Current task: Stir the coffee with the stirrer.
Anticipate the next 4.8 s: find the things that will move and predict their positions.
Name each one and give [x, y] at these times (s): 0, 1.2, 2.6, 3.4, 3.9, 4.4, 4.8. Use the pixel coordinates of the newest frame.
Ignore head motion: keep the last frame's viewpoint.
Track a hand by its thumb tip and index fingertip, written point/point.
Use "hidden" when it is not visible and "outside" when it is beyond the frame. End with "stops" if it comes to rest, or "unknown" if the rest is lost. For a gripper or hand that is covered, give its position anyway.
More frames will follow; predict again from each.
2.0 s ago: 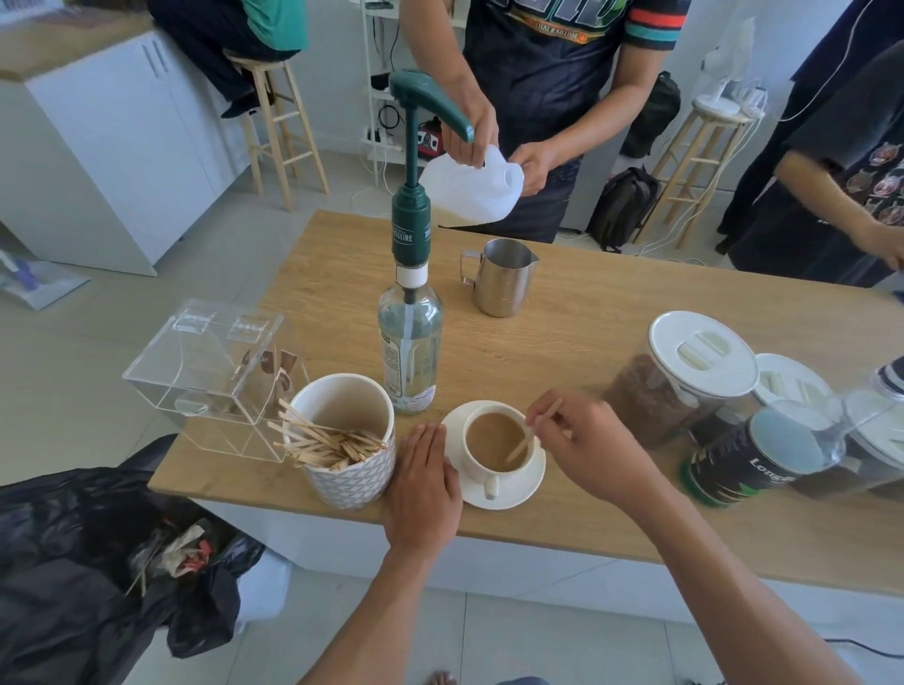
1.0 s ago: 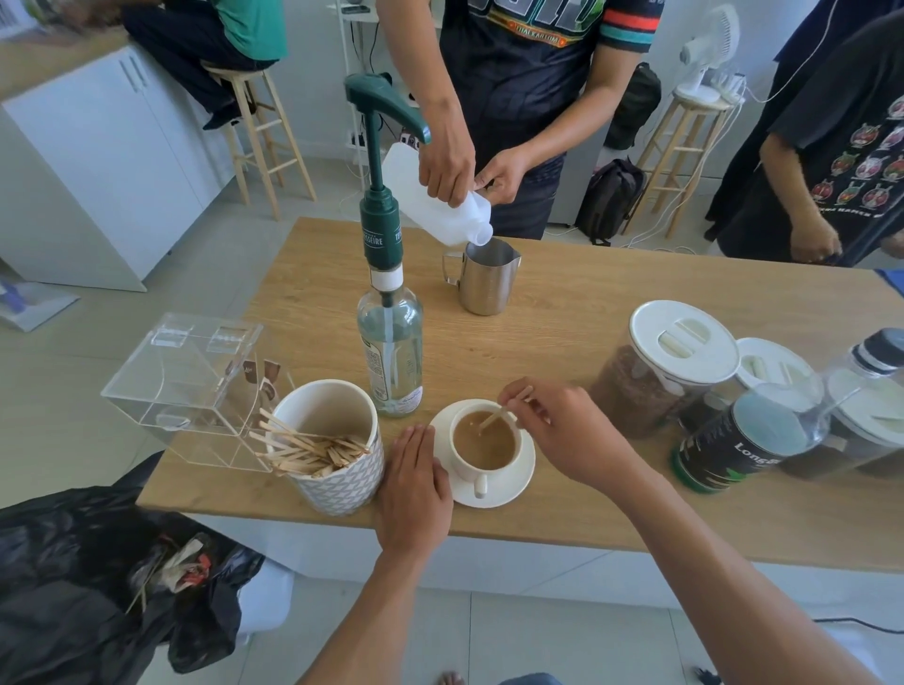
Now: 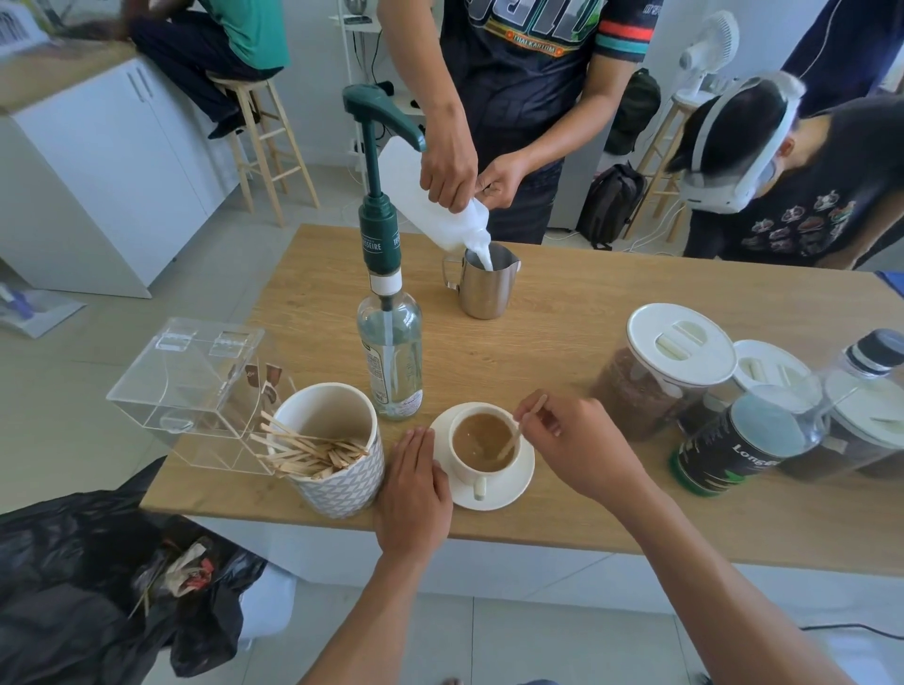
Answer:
wooden stirrer: [516, 436] [509, 416] [546, 388] [544, 401] [554, 398] [546, 416] [562, 425]
left hand: [429, 465]/[426, 435] [429, 465]/[426, 435] [429, 467]/[426, 437] [429, 468]/[426, 438] [429, 470]/[426, 439] [434, 471]/[424, 438] [436, 508]/[417, 469]
right hand: [526, 416]/[515, 425] [526, 406]/[511, 414] [568, 376]/[554, 382] [564, 386]/[551, 390] [571, 385]/[559, 392] [564, 402]/[552, 404] [588, 416]/[579, 422]

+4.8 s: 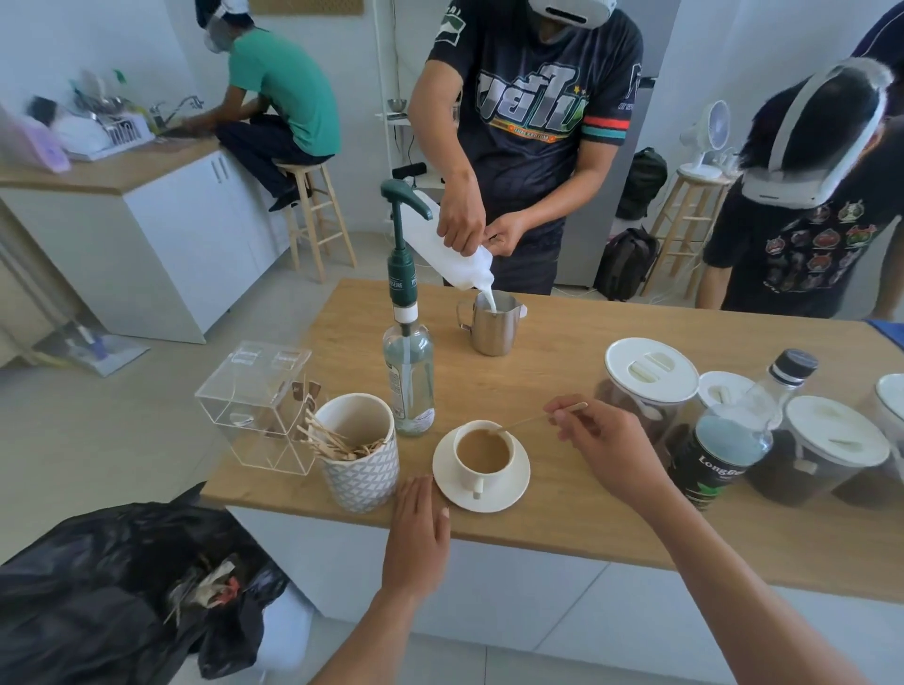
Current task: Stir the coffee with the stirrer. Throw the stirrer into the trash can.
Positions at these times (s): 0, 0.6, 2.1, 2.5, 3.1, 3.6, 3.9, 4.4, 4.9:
wooden stirrer: [535, 419] [528, 482] [42, 567] [74, 572] [110, 588] hidden hidden hidden hidden
left hand: [441, 505]/[426, 474] [420, 548]/[404, 514] outside outside/[4, 634] [48, 659]/[63, 653] [49, 661]/[63, 657] [59, 641]/[73, 636] [81, 605]/[106, 602] [252, 617]/[253, 646]
right hand: [557, 414]/[547, 416] [540, 507]/[524, 500] [59, 611]/[59, 621] [97, 598]/[101, 609] [126, 621]/[119, 619] [158, 632]/[157, 640] [144, 601]/[141, 616] [158, 559]/[150, 591] [323, 615]/[316, 652]

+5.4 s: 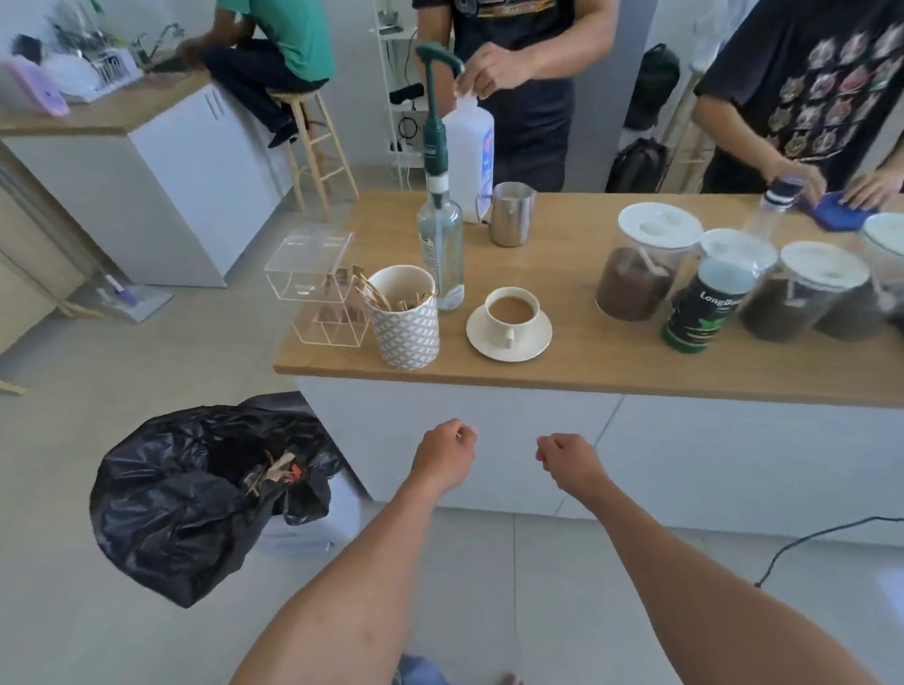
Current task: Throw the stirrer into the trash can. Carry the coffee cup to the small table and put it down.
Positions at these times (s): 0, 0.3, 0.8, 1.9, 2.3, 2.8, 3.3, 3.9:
white coffee cup with saucer: [510, 321] [510, 321] [510, 321] [512, 333] [514, 333] [523, 336] [540, 345] [577, 380]
left hand: [470, 429]/[471, 449] [484, 393]/[488, 406] [483, 321]/[479, 328] [483, 300]/[483, 311] [485, 300]/[487, 309] [496, 303]/[496, 318] [513, 308]/[514, 325] [554, 340]/[553, 362]
right hand: [547, 444]/[542, 467] [575, 407]/[568, 430] [571, 326]/[563, 343] [536, 301]/[534, 318] [535, 306]/[533, 319] [546, 309]/[543, 323] [563, 318]/[561, 331] [609, 363]/[604, 372]

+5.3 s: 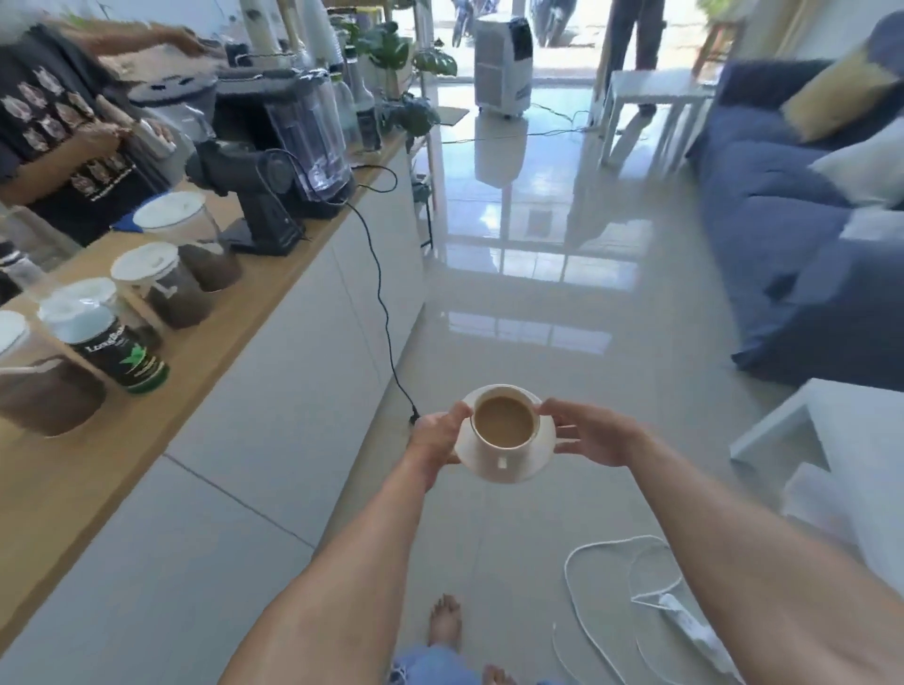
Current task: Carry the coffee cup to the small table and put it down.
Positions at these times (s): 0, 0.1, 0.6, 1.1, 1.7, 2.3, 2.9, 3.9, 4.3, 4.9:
white coffee cup with saucer: [504, 428] [533, 421] [645, 397] [732, 410] outside outside outside outside outside outside
left hand: [472, 410]/[476, 423] [503, 400]/[506, 414] [626, 363]/[617, 383] [724, 367]/[708, 393] [901, 380]/[887, 400] outside outside outside outside outside
right hand: [535, 413]/[530, 418] [565, 411]/[561, 413] [685, 401]/[679, 403] [776, 420]/[769, 425] outside outside outside outside outside outside

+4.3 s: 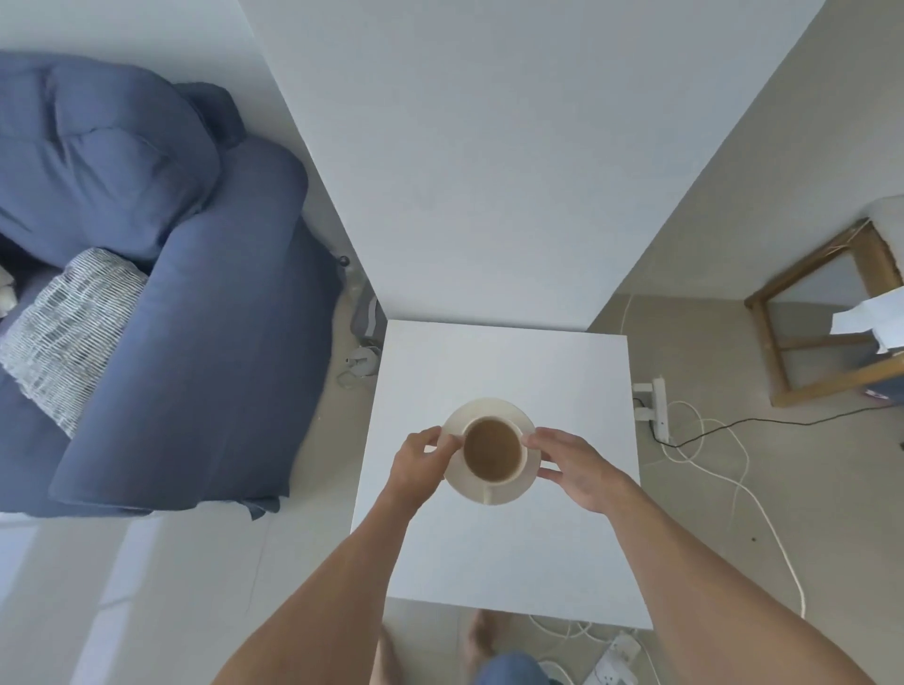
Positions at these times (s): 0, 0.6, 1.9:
white coffee cup with saucer: [492, 451] [487, 430] [487, 433]
left hand: [461, 438]/[466, 449] [465, 420]/[469, 430] [465, 425]/[457, 440]
right hand: [520, 442]/[522, 447] [511, 423]/[508, 427] [509, 430]/[507, 432]

